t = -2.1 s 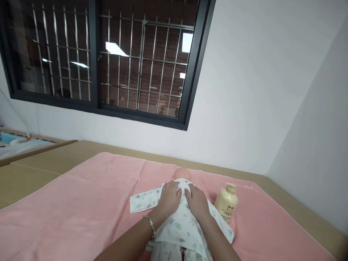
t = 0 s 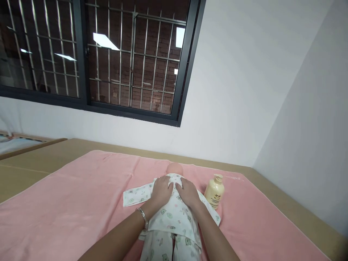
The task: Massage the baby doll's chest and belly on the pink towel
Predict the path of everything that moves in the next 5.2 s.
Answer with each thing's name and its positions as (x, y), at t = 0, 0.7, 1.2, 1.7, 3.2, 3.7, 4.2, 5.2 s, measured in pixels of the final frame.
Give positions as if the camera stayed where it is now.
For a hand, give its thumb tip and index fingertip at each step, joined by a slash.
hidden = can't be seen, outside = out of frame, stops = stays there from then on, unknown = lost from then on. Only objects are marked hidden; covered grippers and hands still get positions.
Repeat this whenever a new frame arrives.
left hand: (171, 182)/(171, 181) (170, 181)/(172, 182) (170, 181)/(169, 182) (170, 180)/(170, 180) (169, 182)/(173, 179) (168, 182)/(170, 176) (169, 183)/(172, 179) (165, 178)/(167, 173)
right hand: (178, 182)/(178, 181) (178, 182)/(177, 180) (178, 182)/(179, 180) (177, 182)/(179, 177) (179, 183)/(176, 176) (179, 183)/(178, 177) (179, 184)/(175, 182) (171, 185)/(175, 174)

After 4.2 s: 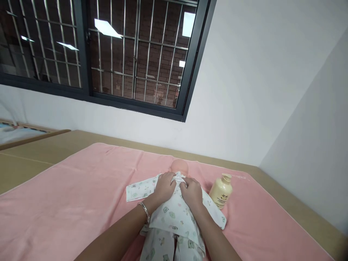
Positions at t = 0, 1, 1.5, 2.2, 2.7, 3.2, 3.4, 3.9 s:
left hand: (173, 180)/(177, 176) (170, 175)/(171, 170) (169, 175)/(171, 171) (182, 179)/(184, 175) (206, 169)/(219, 174) (196, 178)/(204, 179) (163, 152)/(177, 151) (204, 185)/(213, 172)
right hand: (184, 182)/(179, 179) (176, 183)/(180, 171) (178, 181)/(180, 169) (187, 186)/(186, 173) (223, 183)/(221, 172) (194, 175)/(199, 160) (159, 207)/(168, 174) (199, 209)/(200, 169)

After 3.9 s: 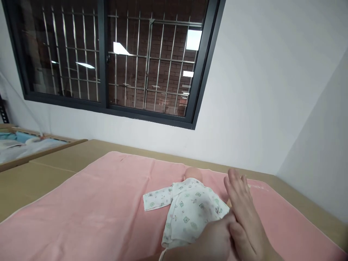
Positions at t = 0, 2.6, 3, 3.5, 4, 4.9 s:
left hand: (232, 195)/(237, 182) (190, 171)/(192, 161) (190, 183)/(194, 182) (190, 186)/(191, 184) (191, 187)/(194, 185) (191, 187)/(193, 190)

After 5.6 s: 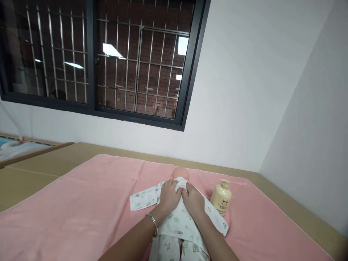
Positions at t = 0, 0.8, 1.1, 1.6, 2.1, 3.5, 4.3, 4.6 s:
left hand: (179, 187)/(179, 182) (179, 187)/(179, 184) (178, 187)/(177, 189) (178, 187)/(178, 188) (177, 187)/(178, 190) (178, 186)/(177, 184) (178, 186)/(179, 184) (178, 186)/(177, 182)

